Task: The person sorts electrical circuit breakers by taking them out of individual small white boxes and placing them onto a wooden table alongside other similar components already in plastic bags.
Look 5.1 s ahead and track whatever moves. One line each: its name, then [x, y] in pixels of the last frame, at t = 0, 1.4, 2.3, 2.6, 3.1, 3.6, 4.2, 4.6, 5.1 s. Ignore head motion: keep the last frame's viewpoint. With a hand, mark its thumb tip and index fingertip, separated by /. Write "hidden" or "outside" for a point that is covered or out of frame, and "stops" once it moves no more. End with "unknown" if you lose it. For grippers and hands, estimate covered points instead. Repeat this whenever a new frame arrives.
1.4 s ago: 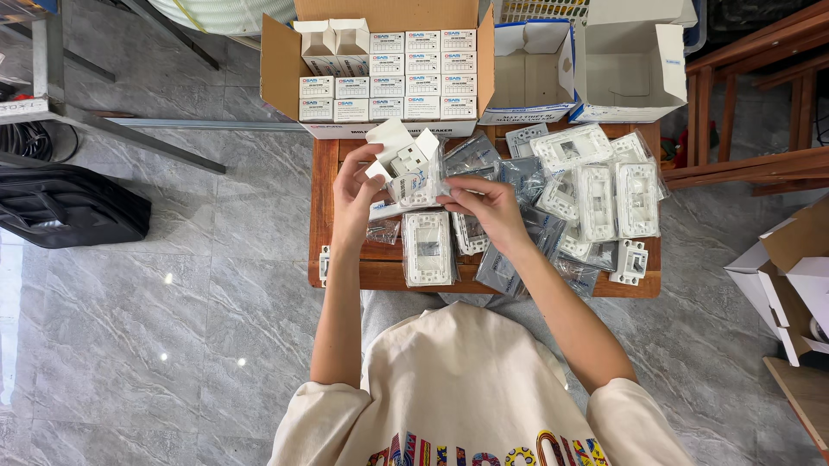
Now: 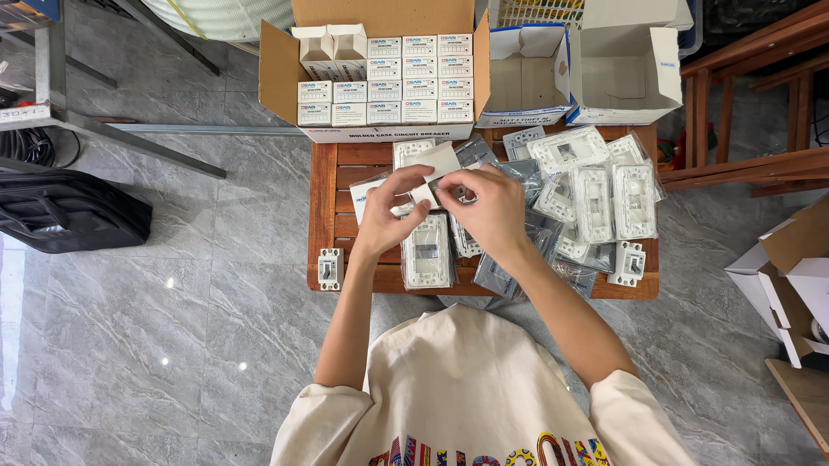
small white product box: [433, 184] [436, 182] [446, 187] [445, 191] [441, 195] [440, 199] [428, 183] [330, 56] [340, 50]
left hand: [428, 206]/[431, 173] [431, 191]/[389, 147] [434, 189]/[436, 179] [434, 192]/[416, 160] [426, 187]/[419, 176] [425, 185]/[419, 167] [433, 198]/[432, 169] [329, 72]/[326, 37] [333, 62]/[334, 30]
right hand: [443, 186]/[440, 187] [453, 187]/[453, 168] [501, 140]/[479, 126] [458, 169]/[454, 154] [453, 180]/[446, 167] [447, 193]/[448, 175] [437, 199]/[432, 192] [459, 204]/[466, 166] [469, 207]/[476, 173]

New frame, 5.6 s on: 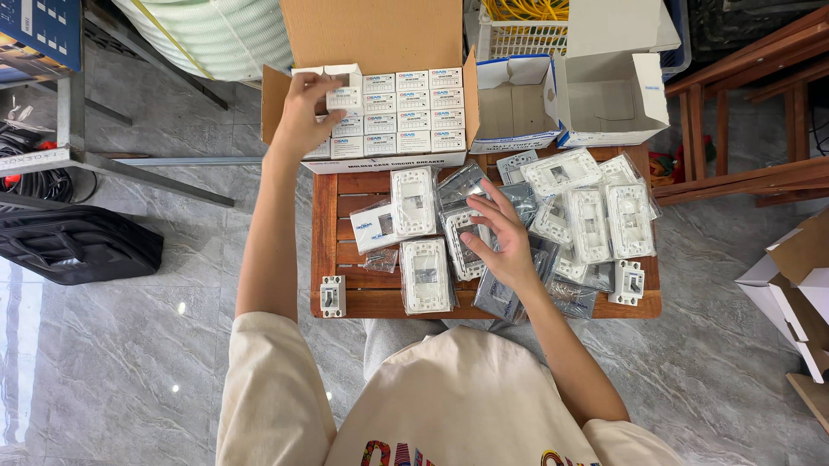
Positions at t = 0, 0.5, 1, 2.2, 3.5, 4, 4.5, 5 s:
white circuit breaker: [627, 282] [627, 282] [633, 275] [472, 191] [464, 203] [459, 205] [471, 217] [485, 228]
left hand: [341, 113]/[341, 83] [357, 144]/[361, 134] [402, 249]/[410, 242] [462, 200]/[452, 165] [472, 214]/[448, 170] [471, 224]/[448, 192] [471, 229]/[466, 215] [390, 172]/[388, 155]
right hand: [464, 235]/[468, 202] [520, 217]/[527, 198] [621, 264]/[645, 254] [466, 209]/[486, 180] [455, 220]/[480, 201] [446, 226]/[478, 190] [451, 228]/[485, 202] [484, 249]/[489, 211]

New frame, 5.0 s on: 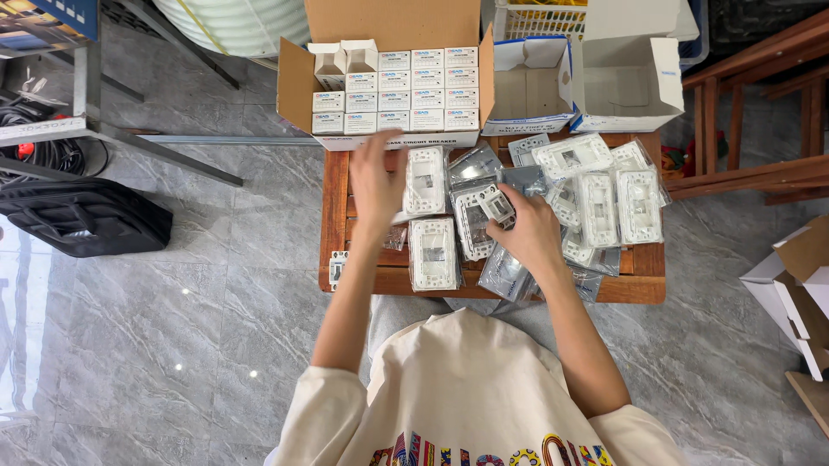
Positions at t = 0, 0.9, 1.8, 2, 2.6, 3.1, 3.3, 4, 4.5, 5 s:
small white product box: [360, 57] [357, 42] [450, 158] [444, 158] [445, 182] [432, 173] [433, 173] [429, 169] [439, 171] [436, 175]
white circuit breaker: [495, 206] [495, 211] hidden hidden [491, 213] [491, 213] [491, 213] [491, 196] [504, 168] [471, 186]
left hand: [404, 146]/[402, 129] [352, 59]/[342, 37] [422, 165]/[429, 153] [416, 172]/[433, 175] [433, 205]/[428, 158] [423, 202]/[410, 156] [422, 203]/[409, 160] [419, 192]/[404, 154] [435, 194]/[420, 156] [437, 197]/[432, 159]
right hand: [492, 228]/[499, 190] [486, 216]/[523, 169] [453, 164]/[466, 143] [465, 153]/[460, 142] [470, 182]/[455, 164] [495, 169]/[490, 146] [491, 194]/[493, 172] [494, 185]/[496, 157] [528, 152]/[511, 144] [470, 177]/[464, 169]

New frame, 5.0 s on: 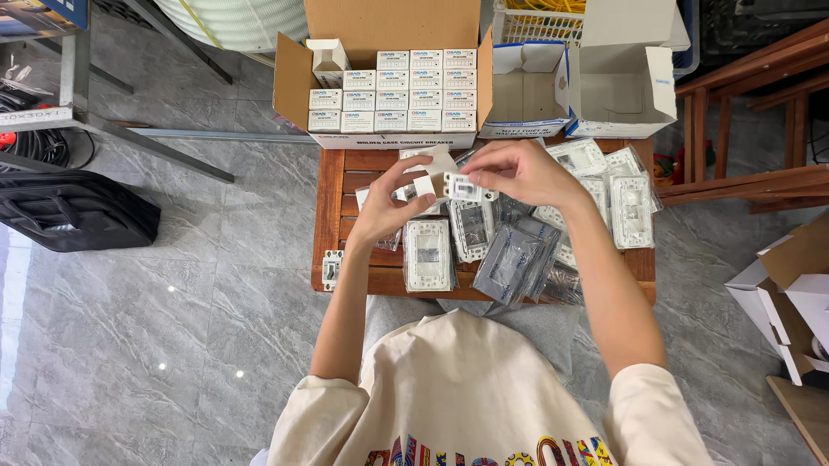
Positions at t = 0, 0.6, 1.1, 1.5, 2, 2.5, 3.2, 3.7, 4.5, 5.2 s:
small white product box: [434, 176] [435, 179] [431, 177] [415, 158] [374, 160] [361, 157] [409, 174] [423, 190] [437, 190] [442, 187]
white circuit breaker: [469, 188] [445, 177] [435, 180] [416, 160] [374, 155] [361, 151] [408, 174] [425, 195] [433, 190] [442, 184]
small clear bag of screws: [390, 241] [390, 241] [390, 241] [390, 241] [387, 237] [383, 233] [464, 176] [465, 175] [442, 192] hidden
left hand: [434, 198]/[430, 160] [430, 190]/[428, 155] [426, 195]/[423, 158] [402, 177]/[395, 146] [360, 176]/[348, 146] [348, 173]/[335, 145] [388, 192]/[382, 160] [404, 212]/[401, 174] [432, 215]/[429, 175] [410, 191]/[405, 159]
right hand: [468, 179]/[462, 170] [436, 168]/[449, 157] [438, 162]/[451, 155] [430, 172]/[435, 161] [394, 242]/[376, 234] [389, 238]/[380, 231] [480, 171]/[483, 162] [483, 183]/[483, 174] [439, 194]/[436, 192] [447, 207]/[473, 162]

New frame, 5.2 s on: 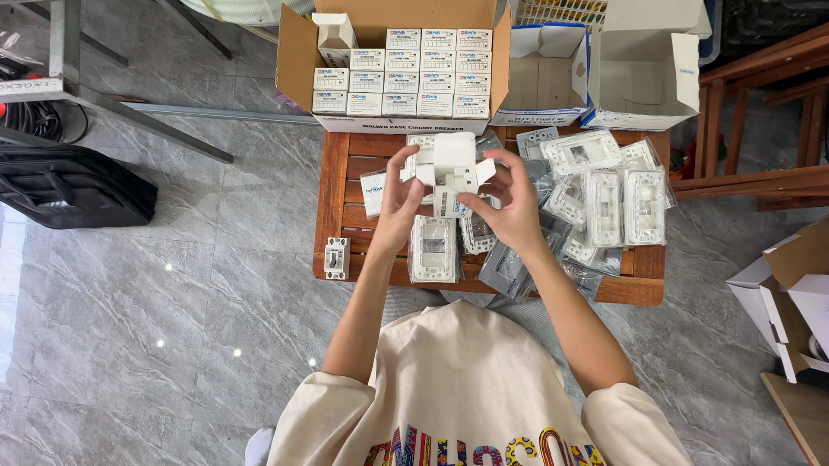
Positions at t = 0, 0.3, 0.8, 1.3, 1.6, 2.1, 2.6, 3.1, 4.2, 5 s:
small white product box: [453, 179] [460, 178] [463, 191] [456, 197] [457, 197] [457, 200] [453, 198] [413, 131] [362, 28] [372, 40]
left hand: [420, 182]/[415, 148] [448, 191]/[443, 158] [450, 194]/[455, 175] [441, 188]/[440, 167] [442, 189]/[442, 169] [442, 189]/[445, 166] [438, 188]/[441, 179] [408, 144]/[408, 109] [356, 43]/[362, 8] [383, 216]/[381, 202]
right hand: [458, 199]/[487, 153] [463, 188]/[472, 153] [494, 145]/[485, 137] [472, 185]/[465, 164] [468, 174]/[468, 162] [473, 178]/[471, 169] [460, 198]/[462, 181] [453, 193]/[469, 143] [464, 207]/[470, 171] [558, 204]/[561, 191]

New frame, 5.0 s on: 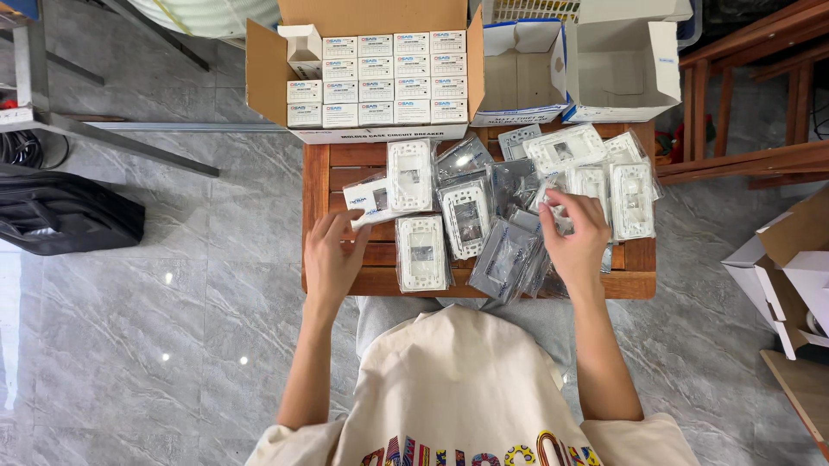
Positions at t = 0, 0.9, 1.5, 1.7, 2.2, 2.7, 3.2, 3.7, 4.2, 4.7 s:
small white product box: [303, 48] [303, 48] [303, 48] [303, 48] [303, 48] [303, 48] [303, 48] [303, 48] [301, 43] [360, 128]
white circuit breaker: hidden [414, 225] [444, 209] [443, 208] [444, 191] [438, 209] [444, 213] [483, 203] [486, 204] [471, 203]
left hand: [366, 228]/[363, 214] [414, 241]/[411, 206] [443, 224]/[444, 192] [444, 223]/[447, 189] [455, 219]/[420, 155] [456, 217]/[439, 174] [448, 204]/[449, 177] [295, 92]/[305, 75] [290, 71]/[283, 37] [349, 125]/[341, 110]
right hand: [543, 205]/[545, 192] [436, 244]/[444, 187] [447, 203]/[450, 171] [455, 202]/[455, 176] [475, 190]/[465, 181] [456, 222]/[448, 192] [465, 225]/[453, 191] [472, 222]/[488, 181] [461, 227]/[491, 172] [445, 200]/[460, 163]

